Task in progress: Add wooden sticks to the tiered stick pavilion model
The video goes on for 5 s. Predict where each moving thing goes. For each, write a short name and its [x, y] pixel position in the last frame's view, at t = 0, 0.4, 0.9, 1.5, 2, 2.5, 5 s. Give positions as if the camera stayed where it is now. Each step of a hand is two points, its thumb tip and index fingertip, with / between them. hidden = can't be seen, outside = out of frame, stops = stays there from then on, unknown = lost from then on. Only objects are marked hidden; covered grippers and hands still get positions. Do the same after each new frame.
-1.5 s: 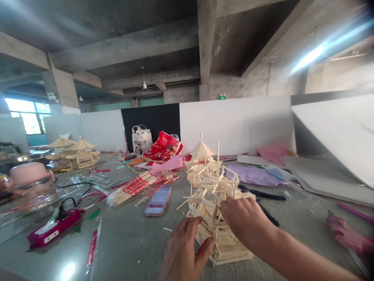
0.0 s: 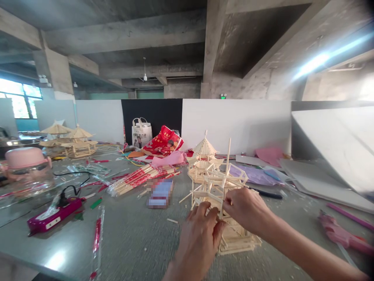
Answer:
left hand: [219, 223]/[221, 216] [218, 221]/[221, 218] [219, 222]/[222, 217] [219, 222]/[221, 216] [219, 221]/[222, 216] [220, 221]/[222, 216] [182, 221]/[181, 225]
right hand: [230, 203]/[235, 212] [233, 202]/[236, 212] [235, 205]/[235, 211] [242, 211]/[235, 212] [232, 203]/[234, 210] [231, 204]/[233, 211] unknown

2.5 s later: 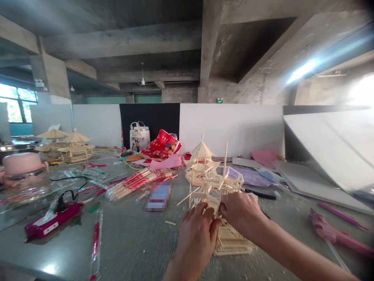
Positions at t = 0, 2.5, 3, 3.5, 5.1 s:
long wooden stick: [185, 199] [185, 199] [188, 197] [187, 178] [258, 211]
left hand: [216, 221]/[218, 216] [181, 222]/[179, 226] [188, 197]/[184, 199] [176, 194]/[172, 199] [239, 199]/[238, 205]

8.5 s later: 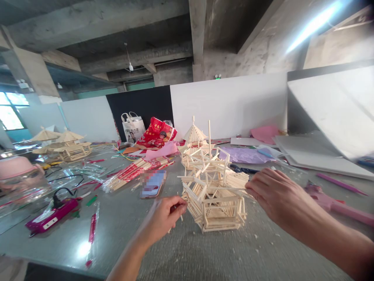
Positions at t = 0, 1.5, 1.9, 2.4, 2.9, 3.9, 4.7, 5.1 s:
left hand: [186, 206]/[186, 211] [175, 210]/[178, 212] stops
right hand: [250, 190]/[249, 194] [248, 188]/[253, 196] [248, 188]/[249, 193] [248, 189]/[249, 193] [249, 189]/[248, 192] [247, 184]/[249, 191] [246, 181]/[250, 189] [245, 180]/[248, 188]

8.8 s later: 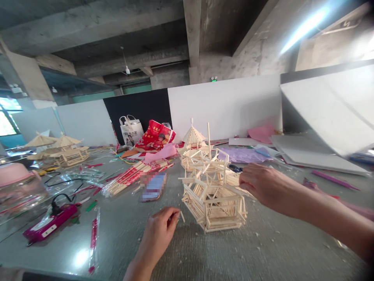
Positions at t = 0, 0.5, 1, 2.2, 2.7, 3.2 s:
left hand: [177, 214]/[180, 216] [177, 214]/[180, 216] [177, 214]/[180, 216] [177, 214]/[180, 215] [177, 211]/[178, 211] [206, 192]/[210, 193]

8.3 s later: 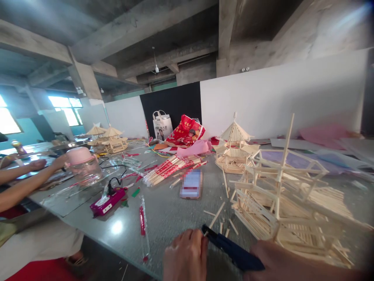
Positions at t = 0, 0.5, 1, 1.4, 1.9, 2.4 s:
long wooden stick: [217, 215] [221, 217] [223, 217] stops
dark-handled cutting pliers: [234, 251] [234, 250] [235, 250] [236, 251] [241, 256] [240, 257]
left hand: [199, 238]/[202, 246] [202, 233]/[206, 239] [202, 231]/[207, 239] [200, 236]/[207, 239] [201, 232]/[206, 239] [197, 235]/[204, 237]

